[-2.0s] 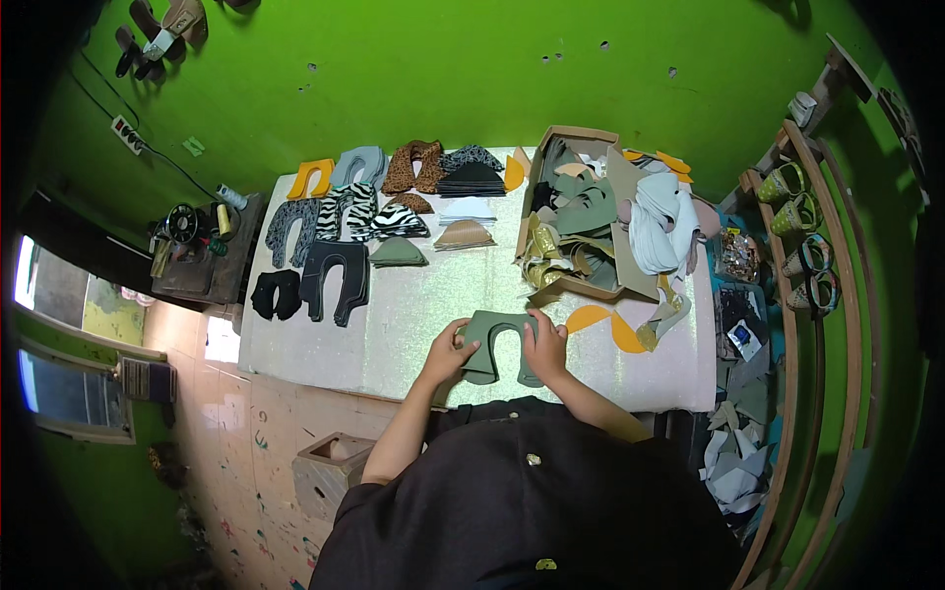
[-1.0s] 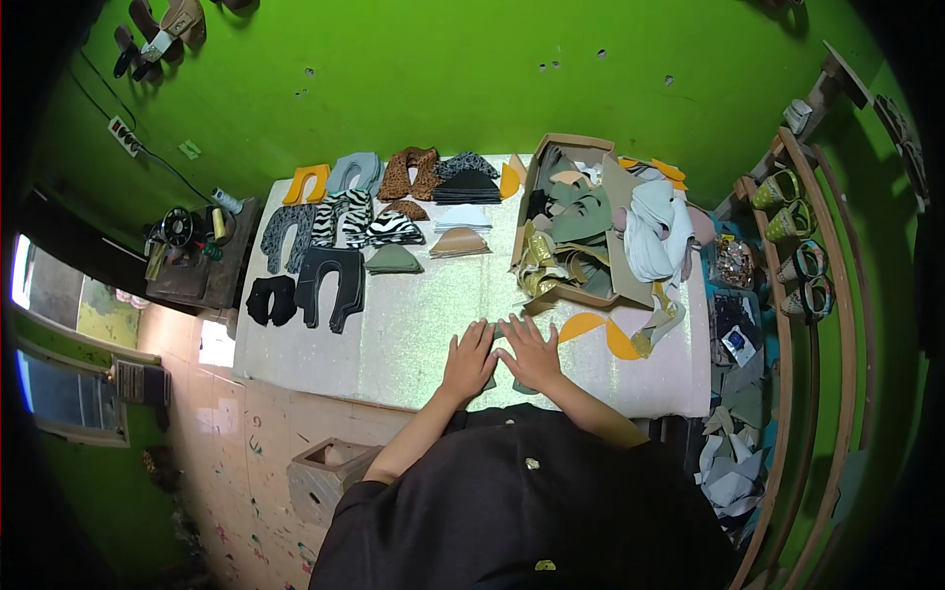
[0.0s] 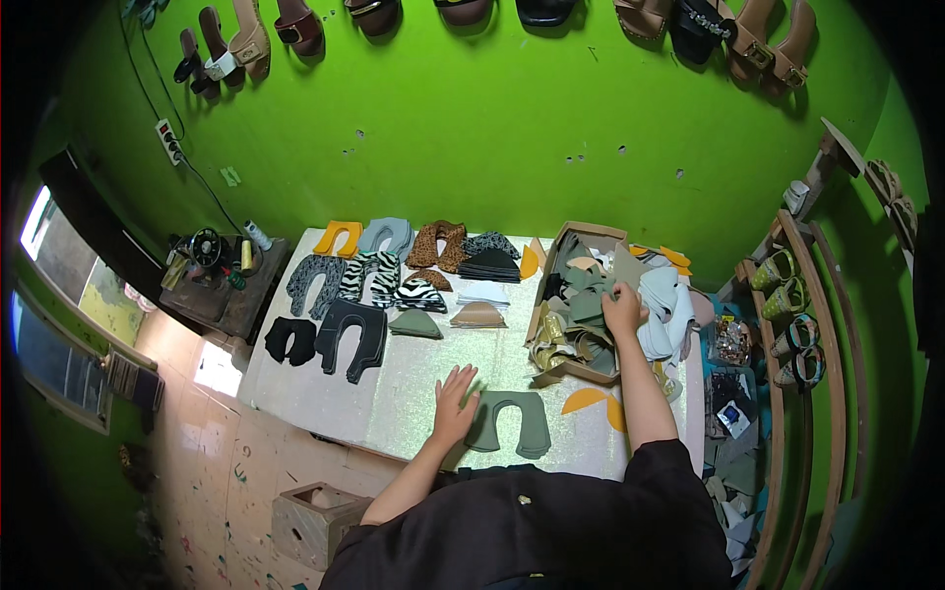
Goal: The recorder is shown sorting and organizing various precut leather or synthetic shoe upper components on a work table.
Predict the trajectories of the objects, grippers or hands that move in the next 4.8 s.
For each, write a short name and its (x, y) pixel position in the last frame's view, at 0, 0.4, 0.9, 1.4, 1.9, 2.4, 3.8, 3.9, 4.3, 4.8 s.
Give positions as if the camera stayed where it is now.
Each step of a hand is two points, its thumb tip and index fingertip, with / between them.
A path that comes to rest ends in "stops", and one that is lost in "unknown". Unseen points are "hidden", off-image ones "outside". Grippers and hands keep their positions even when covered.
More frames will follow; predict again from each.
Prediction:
green U-shaped shoe upper: (591, 302) (582, 291) (505, 412) (513, 398) (515, 398) (517, 399) hidden hidden hidden hidden
green U-shaped shoe upper: hidden hidden hidden (594, 303) (594, 303) (594, 303) (592, 293) (587, 288) (501, 383) (484, 402)
left hand: (477, 396)/(476, 372) (478, 391)/(472, 365) (480, 434)/(480, 429) (485, 399)/(483, 395) (487, 406)/(484, 392) (503, 419)/(511, 398) (493, 381)/(499, 358) (493, 372)/(498, 348) (501, 391)/(500, 337) (475, 397)/(485, 393)
right hand: (603, 299)/(616, 294) (582, 298)/(580, 289) (508, 421)/(510, 416) (540, 404)/(542, 413) (538, 405)/(545, 408) (533, 417)/(533, 398) (614, 282)/(616, 276) (611, 284)/(610, 273) (522, 364)/(506, 350) (499, 420)/(491, 396)

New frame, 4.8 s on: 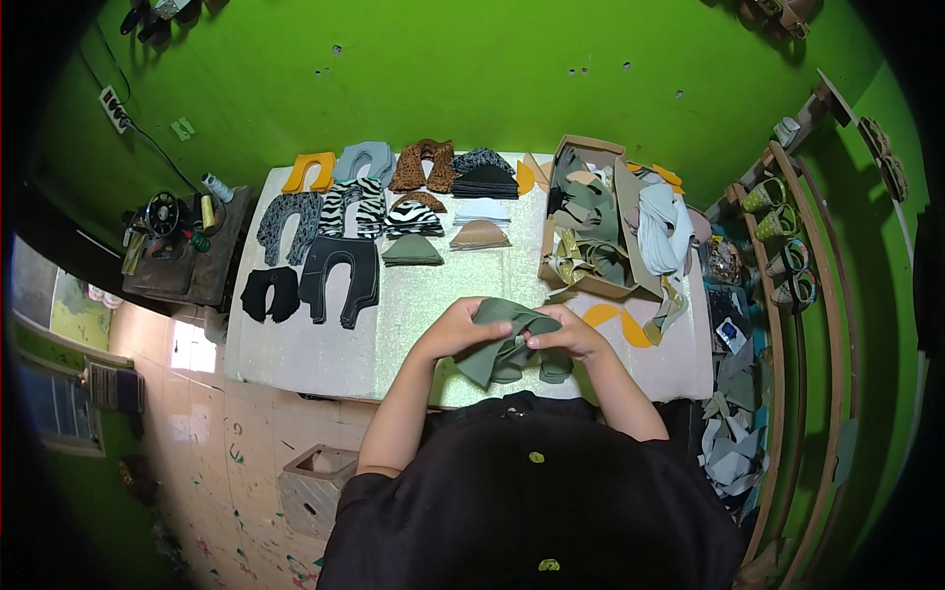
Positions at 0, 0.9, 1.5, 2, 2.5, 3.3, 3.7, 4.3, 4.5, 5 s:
stack of green U-shaped shoe uppers: (549, 363) (529, 324) (524, 324) (524, 322) (526, 329) (516, 331) (518, 342) (501, 317) stops
green U-shaped shoe upper: (509, 327) (529, 322) (524, 323) (523, 321) hidden hidden hidden hidden hidden hidden
left hand: (505, 323)/(511, 317) (520, 348)/(496, 308) (514, 334)/(506, 320) (513, 349)/(489, 316) (517, 348)/(501, 326) (508, 354)/(516, 334) (503, 352)/(503, 331) (478, 329)/(466, 302) (497, 339)/(495, 310) (492, 331)/(486, 302)
right hand: (532, 345)/(516, 320) (548, 351)/(564, 326) (535, 334)/(538, 316) (536, 347)/(562, 320) (532, 348)/(543, 331) (533, 333)/(534, 311) (528, 345)/(536, 327) (522, 334)/(529, 307) (510, 337)/(504, 314) (505, 327)/(506, 304)

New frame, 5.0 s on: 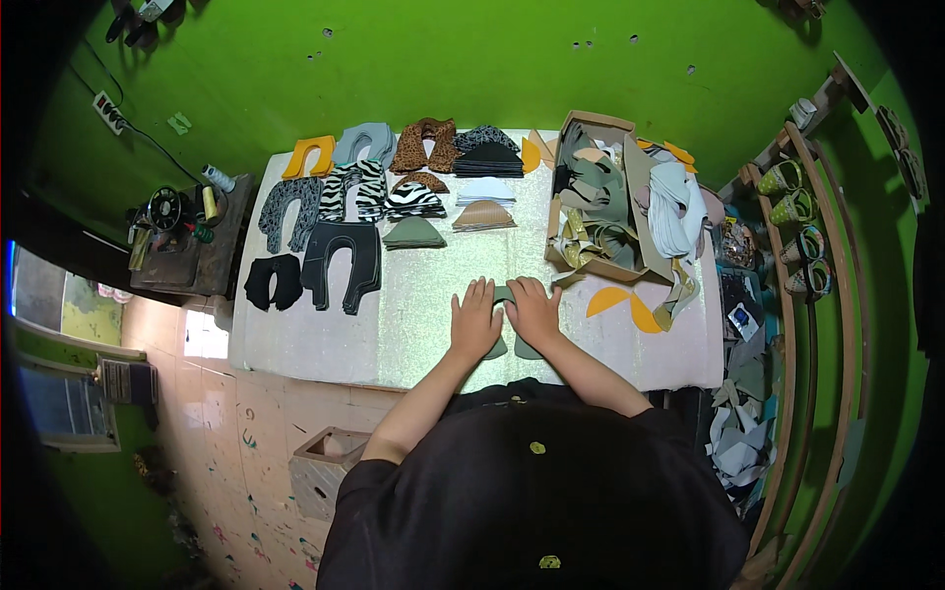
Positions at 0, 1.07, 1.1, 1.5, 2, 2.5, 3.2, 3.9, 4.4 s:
green U-shaped shoe upper: (589, 189) (589, 189) (589, 189) (599, 187) (579, 164) (498, 291) (503, 294) (507, 294) hidden
left hand: (497, 315)/(491, 284) (508, 315)/(509, 289) (508, 315)/(508, 289) (510, 318)/(510, 289) (509, 289)/(491, 251) (484, 280)/(481, 273) (486, 295)/(476, 285) (497, 315)/(500, 291) (502, 314)/(500, 289)
right hand: (510, 310)/(511, 286) (541, 296)/(541, 280) (553, 280)/(553, 268) (605, 205)/(617, 195) (599, 172)/(591, 150) (516, 299)/(517, 282) (527, 303)/(535, 303) (522, 307)/(522, 288) (615, 226)/(614, 217)

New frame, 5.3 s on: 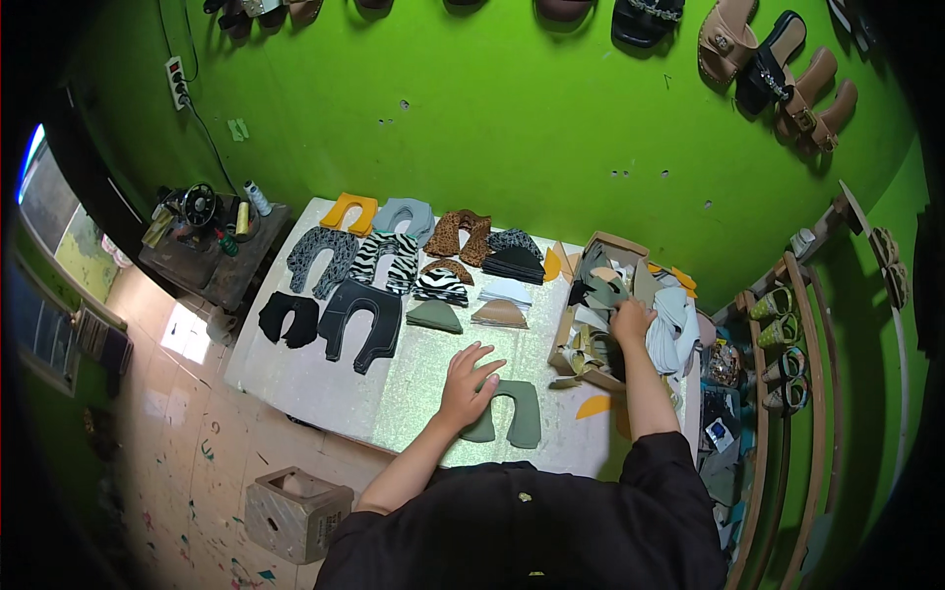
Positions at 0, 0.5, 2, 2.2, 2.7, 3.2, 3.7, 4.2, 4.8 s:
green U-shaped shoe upper: (608, 296) (618, 311) (515, 393) (508, 392) (506, 386) (503, 386) (507, 387) (504, 383) hidden
left hand: (497, 379)/(503, 364) (517, 356)/(524, 344) (494, 414)/(477, 371) (492, 411)/(474, 371) (498, 398)/(502, 373) (479, 391)/(469, 364) (497, 415)/(470, 372) (491, 423)/(482, 382) (496, 414)/(492, 385)
right hand: (619, 318)/(619, 313) (638, 307)/(637, 287) (523, 409)/(525, 403) (517, 411)/(532, 394) (508, 405)/(513, 377) (515, 400)/(530, 375) (509, 417)/(545, 383) (505, 424)/(521, 393) (502, 415)/(512, 388)

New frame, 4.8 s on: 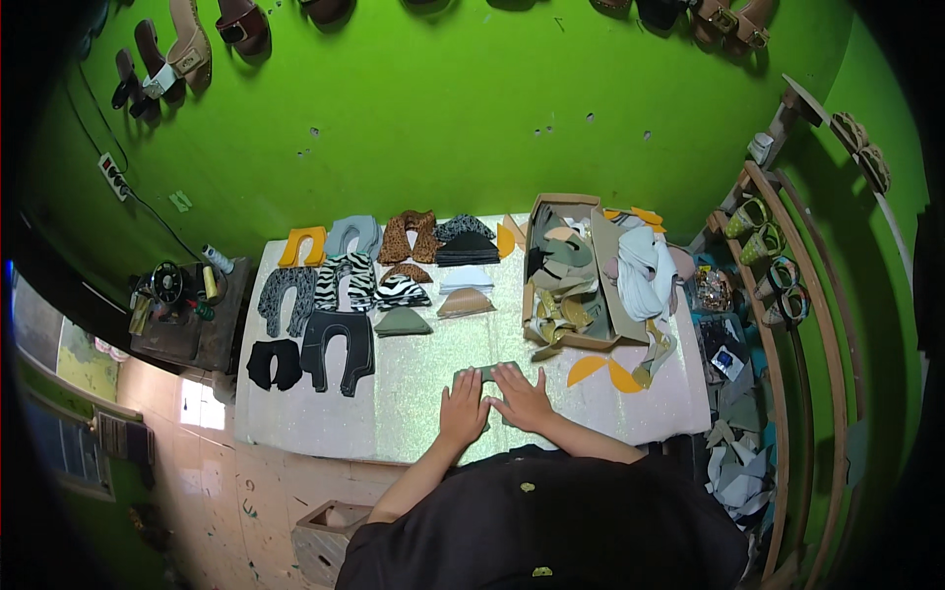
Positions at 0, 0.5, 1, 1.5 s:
green U-shaped shoe upper: (569, 260) (560, 247) (536, 250) (505, 399)
left hand: (488, 401)/(476, 374) (494, 402)/(475, 374) (465, 375)/(444, 349) (493, 409)/(494, 402)
right hand: (493, 401)/(497, 372) (570, 263)/(567, 249) (539, 282)/(544, 276) (511, 399)/(507, 373)

